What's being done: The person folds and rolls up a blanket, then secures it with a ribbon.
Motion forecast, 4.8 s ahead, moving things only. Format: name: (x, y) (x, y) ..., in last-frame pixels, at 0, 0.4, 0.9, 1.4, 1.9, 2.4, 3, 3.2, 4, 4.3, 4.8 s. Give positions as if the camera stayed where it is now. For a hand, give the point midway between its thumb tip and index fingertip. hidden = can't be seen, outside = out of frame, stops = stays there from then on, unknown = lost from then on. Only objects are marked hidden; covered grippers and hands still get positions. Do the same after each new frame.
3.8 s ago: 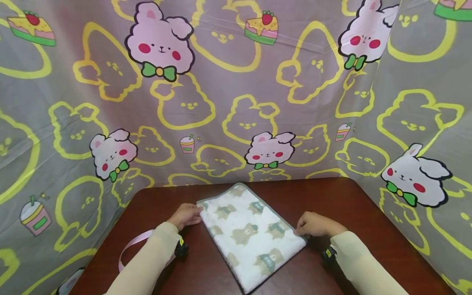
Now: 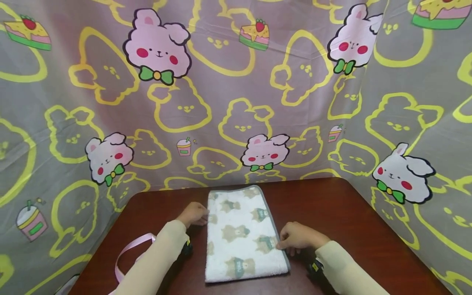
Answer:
left hand: (208, 213) (219, 228) (238, 267) (226, 274) (216, 272) (215, 264) (209, 252) (207, 249) (211, 246) (210, 246) (211, 241)
right hand: (280, 248) (265, 246) (253, 266) (267, 270) (273, 261) (273, 254) (273, 245) (271, 239) (268, 230) (267, 228) (267, 226)

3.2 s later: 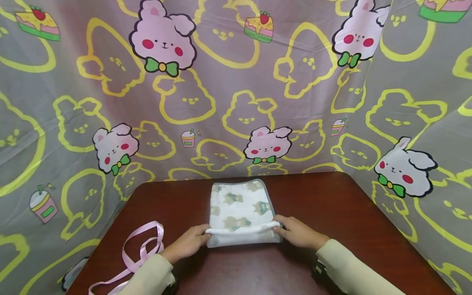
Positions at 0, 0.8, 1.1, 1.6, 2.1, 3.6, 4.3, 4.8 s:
left hand: (210, 237) (214, 235) (213, 235) (214, 231) (215, 229) (231, 239) (219, 240) (214, 244)
right hand: (272, 230) (269, 221) (268, 219) (269, 217) (270, 220) (260, 234) (271, 231) (272, 231)

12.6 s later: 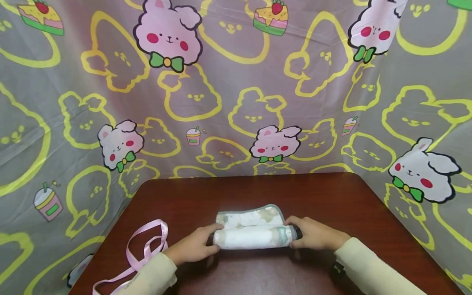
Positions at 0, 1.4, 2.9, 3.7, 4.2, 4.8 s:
white bear-print blanket: (253, 230) (252, 232) (253, 239) stops
left hand: (221, 238) (221, 225) (251, 239) (250, 244) (240, 248) (239, 248)
right hand: (286, 236) (281, 214) (257, 236) (262, 247) (263, 247) (269, 245)

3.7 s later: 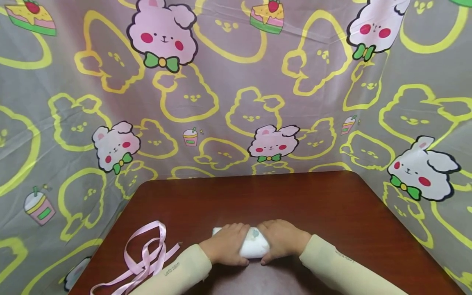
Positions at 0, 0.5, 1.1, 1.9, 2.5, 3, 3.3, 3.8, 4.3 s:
left hand: (249, 246) (239, 249) (237, 249) (228, 250) (227, 232) (220, 235) (220, 240) (221, 252) (229, 256)
right hand: (261, 248) (262, 248) (268, 246) (277, 245) (274, 226) (292, 241) (289, 235) (279, 220) (270, 209)

